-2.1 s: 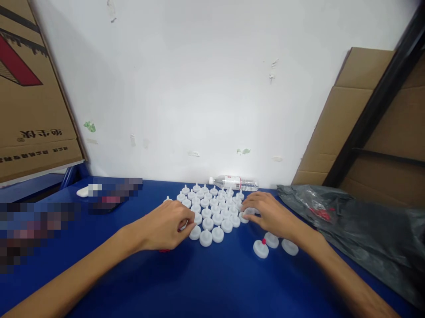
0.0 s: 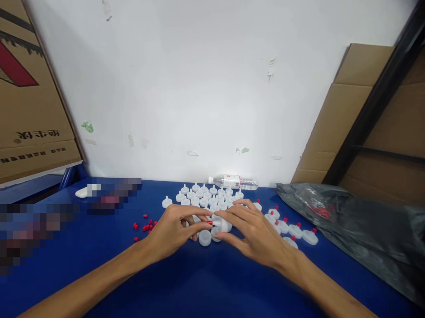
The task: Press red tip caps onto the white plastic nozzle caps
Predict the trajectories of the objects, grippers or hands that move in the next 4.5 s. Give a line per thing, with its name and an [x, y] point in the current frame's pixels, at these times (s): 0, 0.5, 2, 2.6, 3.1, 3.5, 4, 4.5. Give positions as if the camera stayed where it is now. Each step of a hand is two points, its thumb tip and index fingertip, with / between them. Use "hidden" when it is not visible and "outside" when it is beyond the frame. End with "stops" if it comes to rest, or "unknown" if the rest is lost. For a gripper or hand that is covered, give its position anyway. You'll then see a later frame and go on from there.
white plastic nozzle cap: [224, 224] [217, 233] hidden hidden hidden hidden hidden hidden
white plastic nozzle cap: hidden hidden [236, 221] [230, 211] [223, 224] [220, 225] [222, 225] [244, 212]
small red tip cap: hidden hidden hidden [201, 210] [212, 221] [211, 223] [211, 224] [242, 206]
left hand: [211, 225]/[212, 220] [208, 228]/[203, 241] [176, 229]/[177, 236] [200, 214]/[200, 214] [209, 226]/[215, 222] [206, 221]/[206, 231] [209, 226]/[209, 231] [173, 219]/[170, 225]
right hand: [218, 236]/[214, 215] [213, 243]/[210, 224] [235, 225]/[234, 217] [230, 219]/[229, 206] [219, 235]/[220, 219] [216, 237]/[216, 217] [219, 232]/[215, 224] [240, 209]/[243, 210]

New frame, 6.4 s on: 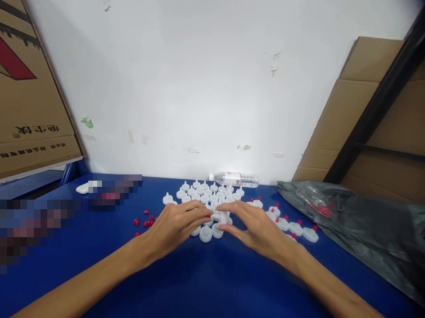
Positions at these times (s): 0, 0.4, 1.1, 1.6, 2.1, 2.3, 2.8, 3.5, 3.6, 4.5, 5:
white plastic nozzle cap: [222, 216] [219, 216] [222, 220] [243, 200] hidden hidden hidden hidden hidden hidden hidden
white plastic nozzle cap: hidden hidden hidden hidden [239, 192] [239, 192] [251, 185] [216, 217] [216, 218] [248, 183] [243, 194]
small red tip cap: [210, 216] [208, 216] [210, 216] [240, 196] hidden hidden hidden hidden hidden hidden hidden
small red tip cap: hidden hidden hidden hidden hidden hidden hidden [205, 214] [206, 216] [243, 176] [243, 180]
left hand: [207, 220]/[213, 216] [209, 222]/[211, 218] [209, 219]/[211, 221] [193, 209]/[181, 217] [177, 209]/[177, 217] [172, 217]/[171, 221] [174, 219]/[176, 222] [204, 217]/[207, 216] [205, 218]/[208, 216] [175, 207]/[173, 211] [174, 218]/[171, 222]
right hand: [222, 228]/[216, 210] [221, 230]/[217, 219] [228, 224]/[213, 226] [243, 204]/[235, 203] [248, 191]/[241, 193] [243, 187]/[239, 194] [246, 182]/[245, 183] [217, 227]/[211, 213] [216, 228]/[210, 215] [246, 184]/[238, 181] [247, 190]/[240, 194]

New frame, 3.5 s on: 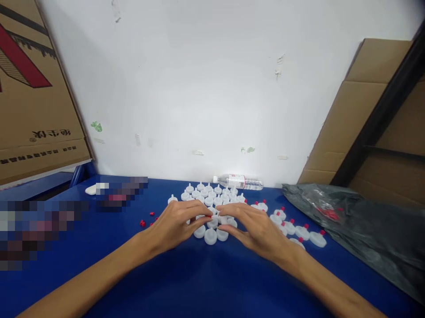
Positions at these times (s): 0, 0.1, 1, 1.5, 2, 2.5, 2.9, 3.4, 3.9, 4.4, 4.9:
white plastic nozzle cap: [222, 219] [222, 220] [253, 186] [248, 197] stops
white plastic nozzle cap: hidden hidden hidden hidden [245, 193] [221, 213] [219, 214] [215, 219] [247, 193] [243, 199] hidden
small red tip cap: [211, 216] [212, 218] [247, 178] [248, 183] [248, 187] [249, 192] stops
small red tip cap: hidden hidden hidden hidden hidden [211, 210] [210, 213] [228, 198] [242, 185] [242, 193] hidden
left hand: [209, 219]/[213, 218] [210, 220]/[213, 219] [180, 209]/[178, 213] [179, 220]/[176, 224] [184, 212]/[185, 215] [206, 212]/[212, 211] [208, 214]/[211, 217] [206, 215]/[205, 229] [177, 195]/[173, 200] [178, 214]/[173, 219] [181, 238]/[181, 236]
right hand: [222, 230]/[216, 215] [222, 230]/[216, 217] [250, 187]/[243, 183] [251, 192]/[245, 196] [247, 193]/[241, 192] [223, 223]/[215, 206] [221, 224]/[217, 215] [227, 223]/[214, 226] [246, 191]/[239, 188] [246, 196]/[240, 198] [241, 201]/[238, 199]

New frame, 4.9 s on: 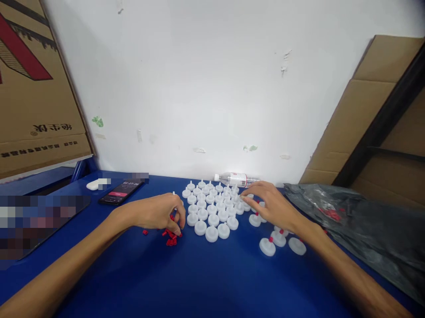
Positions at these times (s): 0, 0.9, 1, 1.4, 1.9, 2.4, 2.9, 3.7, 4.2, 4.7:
white plastic nozzle cap: [239, 208] [240, 211] [240, 212] [238, 200] [225, 214] [223, 213] [243, 204] hidden hidden hidden
white plastic nozzle cap: [232, 223] [232, 223] [232, 223] [232, 223] [232, 223] [232, 223] [232, 223] [232, 223] [233, 224] [232, 211]
small red tip cap: hidden hidden hidden [214, 204] [215, 208] [215, 212] [235, 203] hidden hidden hidden
small red tip cap: hidden hidden hidden hidden hidden hidden hidden hidden [203, 207] [217, 211]
left hand: [182, 235]/[182, 233] [201, 206]/[205, 203] [202, 206]/[206, 203] [209, 210]/[215, 204] [212, 214]/[221, 209] [212, 212]/[211, 219] [198, 212]/[197, 216] [179, 240]/[176, 243] [202, 209]/[204, 207] [212, 215]/[220, 211]
right hand: [243, 199]/[240, 198] [239, 215]/[236, 204] [239, 219]/[237, 207] [239, 207]/[234, 195] [224, 223]/[219, 211] [225, 223]/[218, 206] [238, 204]/[238, 202] [235, 232]/[236, 222] [231, 234]/[229, 220] [232, 220]/[227, 206]

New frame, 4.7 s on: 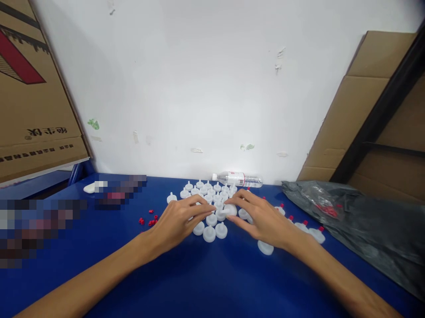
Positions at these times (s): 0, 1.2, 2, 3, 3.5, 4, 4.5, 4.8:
white plastic nozzle cap: [229, 210] [225, 213] [243, 226] stops
white plastic nozzle cap: hidden hidden [229, 210] [223, 215] [219, 218] [231, 203] [232, 210] hidden
left hand: [209, 215]/[217, 211] [205, 219]/[203, 219] [184, 233]/[184, 238] [211, 217]/[214, 216] [212, 217]/[213, 228] [165, 230]/[162, 235] [156, 249]/[163, 248] [178, 241]/[175, 246]
right hand: [230, 219]/[224, 205] [227, 215]/[221, 212] [233, 214]/[226, 213] [222, 228]/[212, 203] [224, 227]/[211, 203] [232, 205]/[227, 201] [232, 210]/[229, 207] [222, 241]/[222, 225]

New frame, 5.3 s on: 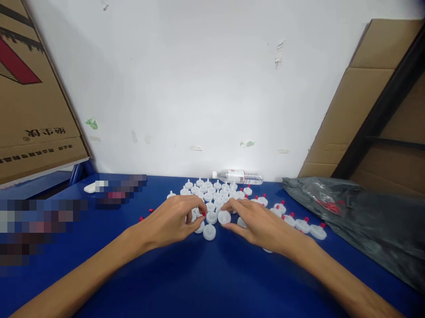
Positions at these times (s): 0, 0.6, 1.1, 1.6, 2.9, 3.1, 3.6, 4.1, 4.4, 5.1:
white plastic nozzle cap: [224, 217] [222, 216] [222, 217] [220, 219] hidden hidden [230, 226] stops
white plastic nozzle cap: [209, 232] [209, 232] [209, 232] [209, 232] [212, 231] [225, 227] [219, 220] [221, 215] [220, 214] [217, 222]
small red tip cap: [204, 214] [211, 215] [211, 214] hidden hidden hidden hidden [232, 219] [232, 219] hidden
small red tip cap: hidden hidden hidden hidden [173, 225] [174, 224] [175, 227] [209, 210] [210, 210] [212, 212]
left hand: [202, 220]/[206, 219] [212, 219]/[212, 217] [213, 218]/[213, 215] [210, 216]/[206, 233] [178, 234]/[184, 239] [182, 229]/[186, 238] [183, 233]/[184, 240] [210, 208]/[212, 211] [213, 212]/[213, 211] [186, 213]/[183, 213]
right hand: [227, 227]/[223, 214] [219, 230]/[215, 210] [221, 228]/[213, 208] [220, 232]/[212, 210] [212, 248]/[207, 234] [216, 237]/[214, 226] [220, 231]/[213, 216] [222, 227]/[218, 216] [223, 222]/[225, 222] [216, 231]/[207, 228]

